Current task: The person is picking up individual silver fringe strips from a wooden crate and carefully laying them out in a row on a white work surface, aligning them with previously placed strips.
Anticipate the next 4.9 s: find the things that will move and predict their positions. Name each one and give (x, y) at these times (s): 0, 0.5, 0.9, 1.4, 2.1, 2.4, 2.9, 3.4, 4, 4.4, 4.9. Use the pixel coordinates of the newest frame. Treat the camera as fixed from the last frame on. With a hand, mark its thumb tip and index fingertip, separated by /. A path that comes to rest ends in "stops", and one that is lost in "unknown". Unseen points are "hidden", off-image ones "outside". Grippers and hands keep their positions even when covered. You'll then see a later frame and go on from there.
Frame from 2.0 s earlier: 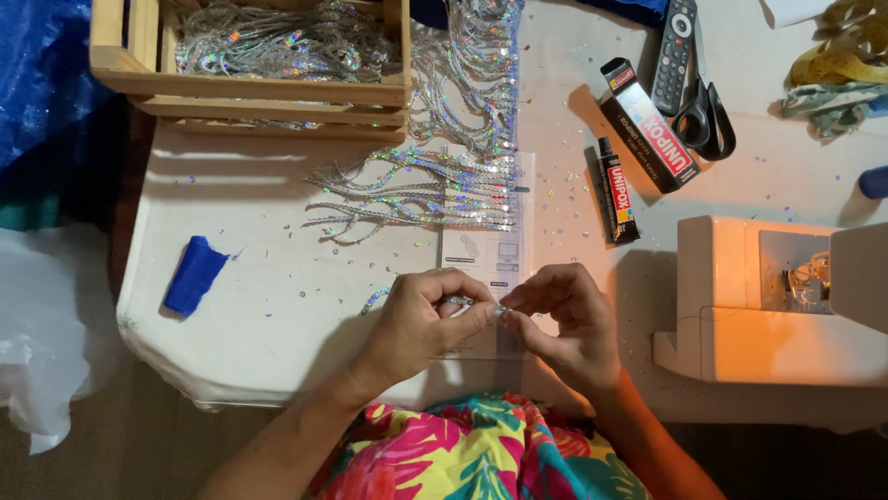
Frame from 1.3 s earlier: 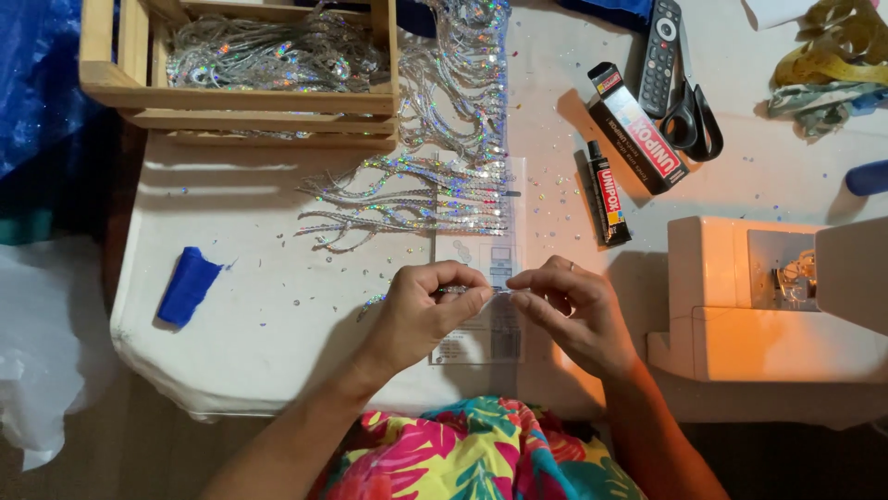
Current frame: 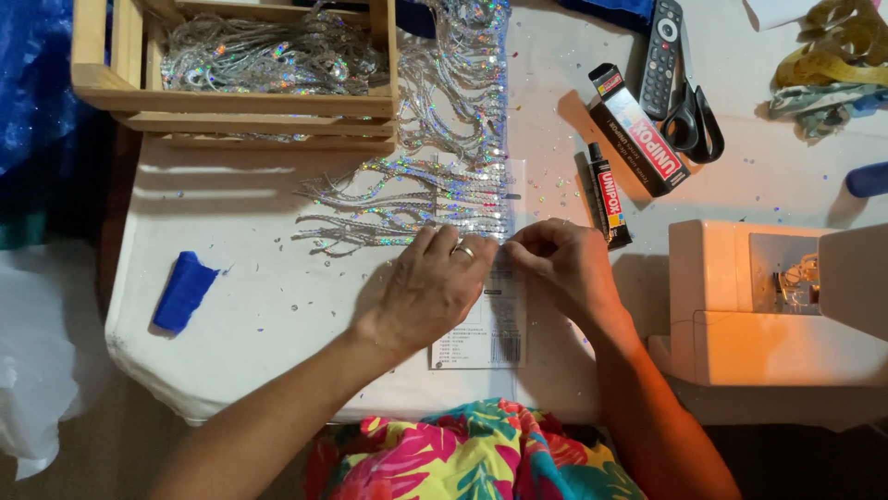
silver sequin fringe strip: hidden hidden hidden hidden hidden hidden hidden hidden hidden (281, 28) outside
left hand: (481, 266)/(491, 245) (488, 270)/(488, 256) (487, 271)/(485, 259) (487, 272)/(486, 258) (487, 270)/(476, 267) (486, 265)/(477, 264) (477, 249)/(469, 254) (284, 36)/(290, 42) (279, 39)/(284, 44) (261, 18)/(270, 19) outside
right hand: (512, 248)/(514, 250) (522, 246)/(531, 240) (516, 255)/(525, 261) (513, 256)/(520, 262) (529, 252)/(529, 256) (565, 241)/(579, 237) (580, 237)/(582, 244) (593, 237)/(581, 234) (585, 233)/(569, 239) (586, 231)/(567, 246) (585, 228)/(565, 246)

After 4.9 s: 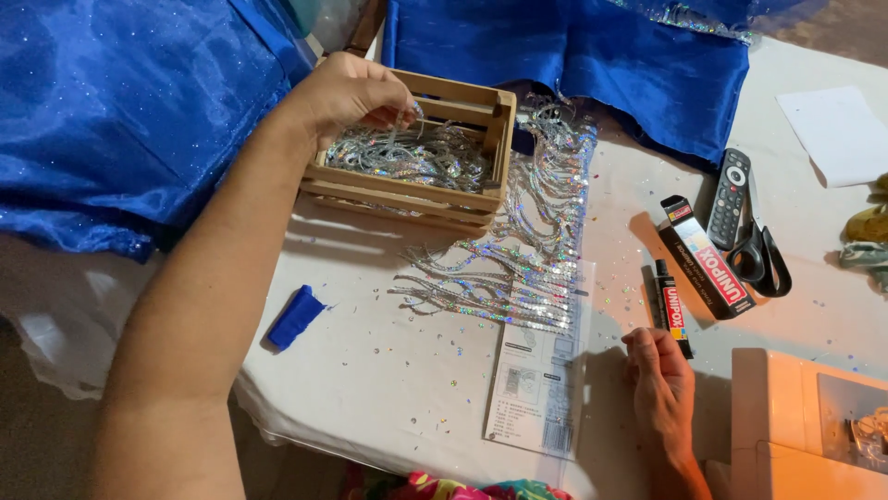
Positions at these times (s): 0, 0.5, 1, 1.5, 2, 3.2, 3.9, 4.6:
silver sequin fringe strip: (419, 118) (446, 114) (532, 350) (518, 369) (496, 356) (475, 324) stops
left hand: (412, 100)/(411, 108) (464, 99)/(459, 100) (533, 354)/(528, 348) (520, 371)/(515, 366) (496, 354)/(499, 343) (554, 371)/(556, 333) (556, 371)/(555, 333) (514, 304)/(518, 308)
right hand: (647, 333)/(625, 347) (646, 334)/(626, 345) (595, 375)/(574, 359) (569, 361)/(555, 371) (572, 360)/(565, 365) (574, 339)/(575, 343) (585, 346)/(591, 345) (602, 369)/(601, 354)

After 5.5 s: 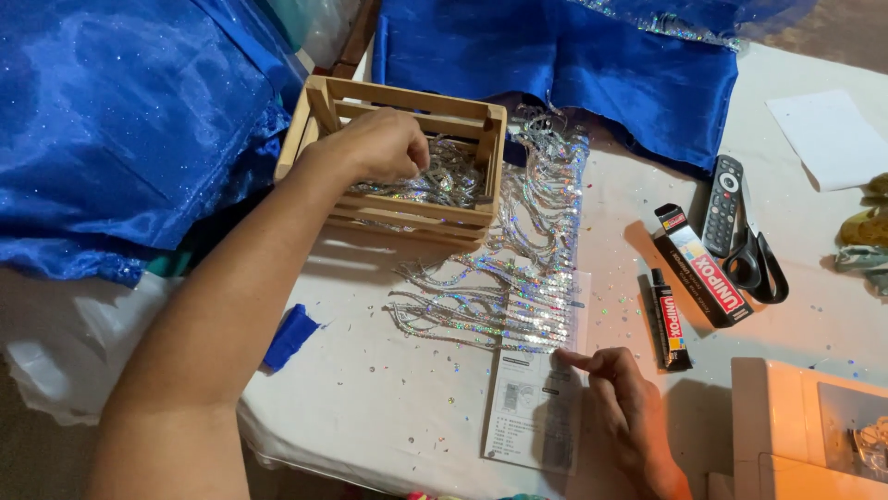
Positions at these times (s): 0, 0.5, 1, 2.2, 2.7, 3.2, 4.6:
silver sequin fringe strip: hidden hidden hidden (437, 173) (379, 101) hidden (521, 374)
left hand: (410, 174)/(423, 176) (422, 198)/(431, 201) (432, 203)/(433, 201) (430, 172)/(432, 166) (383, 83)/(384, 74) unknown
right hand: (598, 379)/(594, 378) (600, 375)/(598, 379) (603, 378)/(598, 376) (605, 377)/(597, 375) (603, 377)/(597, 376) (609, 369)/(608, 362) (558, 387)/(566, 384)

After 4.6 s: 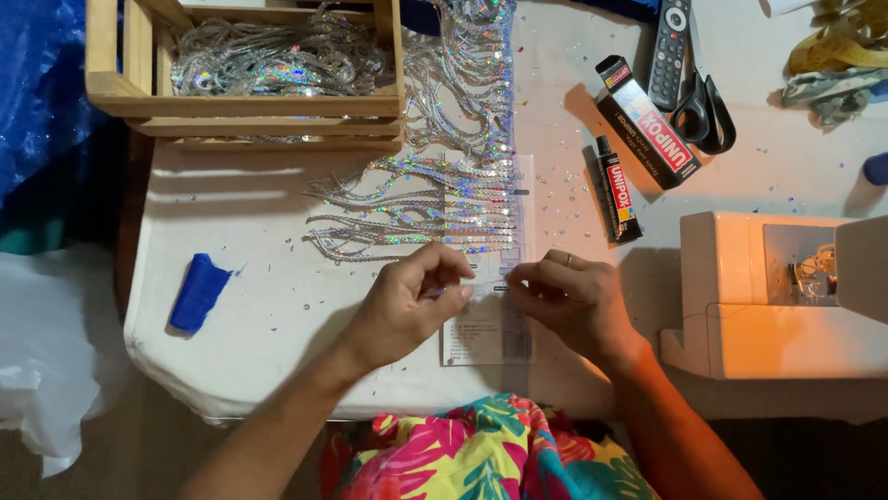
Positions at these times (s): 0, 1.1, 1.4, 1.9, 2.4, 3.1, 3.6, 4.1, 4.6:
silver sequin fringe strip: (465, 283) (442, 257) (440, 255) (443, 256) (436, 258) (411, 260) stops
left hand: (469, 292)/(474, 274) (477, 264)/(498, 261) (476, 263)/(501, 259) (478, 260)/(502, 258) (428, 256)/(440, 243) (288, 210)/(296, 218) (251, 49)/(273, 63) (272, 54)/(279, 60) (248, 9)/(253, 16)
right hand: (507, 288)/(514, 284) (523, 263)/(522, 256) (537, 265)/(537, 256) (534, 273)/(535, 258) (541, 277)/(535, 265) (545, 285)/(540, 270) (545, 289)/(541, 272) (549, 286)/(544, 273) (550, 282)/(544, 270)

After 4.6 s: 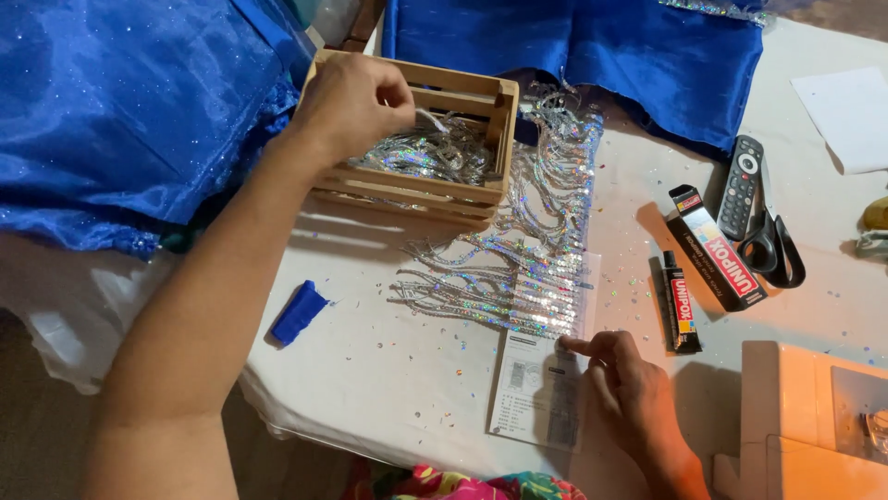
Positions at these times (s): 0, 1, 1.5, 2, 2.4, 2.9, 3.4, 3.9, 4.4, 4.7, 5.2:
silver sequin fringe strip: (423, 114) (534, 392) (534, 389) (537, 387) (536, 375) (531, 364) (504, 338) (503, 337) (504, 337) (504, 336) (475, 330)
left hand: (406, 110)/(407, 115) (522, 390)/(521, 389) (517, 388)/(518, 387) (533, 386)/(534, 389) (533, 378)/(535, 381) (531, 370)/(532, 364) (543, 344)/(551, 350) (539, 347)/(550, 351) (539, 346)/(552, 348) (538, 343)/(553, 344) (456, 322)/(461, 322)
right hand: (601, 368)/(597, 356) (606, 364)/(593, 352) (612, 360)/(604, 350) (573, 398)/(559, 390) (575, 398)/(567, 399) (575, 380)/(577, 380) (575, 354)/(575, 355) (581, 358)/(586, 353) (590, 377)/(586, 381) (586, 373)/(581, 378) (584, 377)/(574, 385)

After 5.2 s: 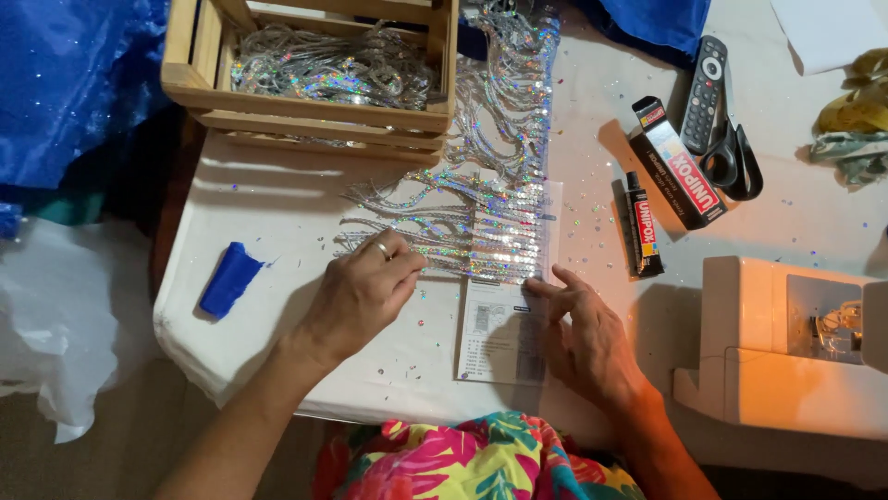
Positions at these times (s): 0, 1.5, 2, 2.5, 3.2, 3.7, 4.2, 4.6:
silver sequin fringe strip: hidden hidden (338, 20) (388, 189) (392, 323) (394, 321) (404, 326) (413, 314)
left hand: (416, 268)/(421, 267) (311, 73)/(339, 77) (323, 21)/(324, 22) (356, 181)/(349, 177) (482, 331)/(490, 321) (483, 321)/(481, 323) (505, 328)/(504, 323) (508, 316)/(510, 319)
right hand: (554, 311)/(545, 320) (567, 319)/(559, 326) (564, 318)/(560, 323) (559, 314)/(559, 323) (560, 318)/(551, 323) (606, 304)/(627, 303) (540, 325)/(530, 335) (538, 319)/(536, 321)

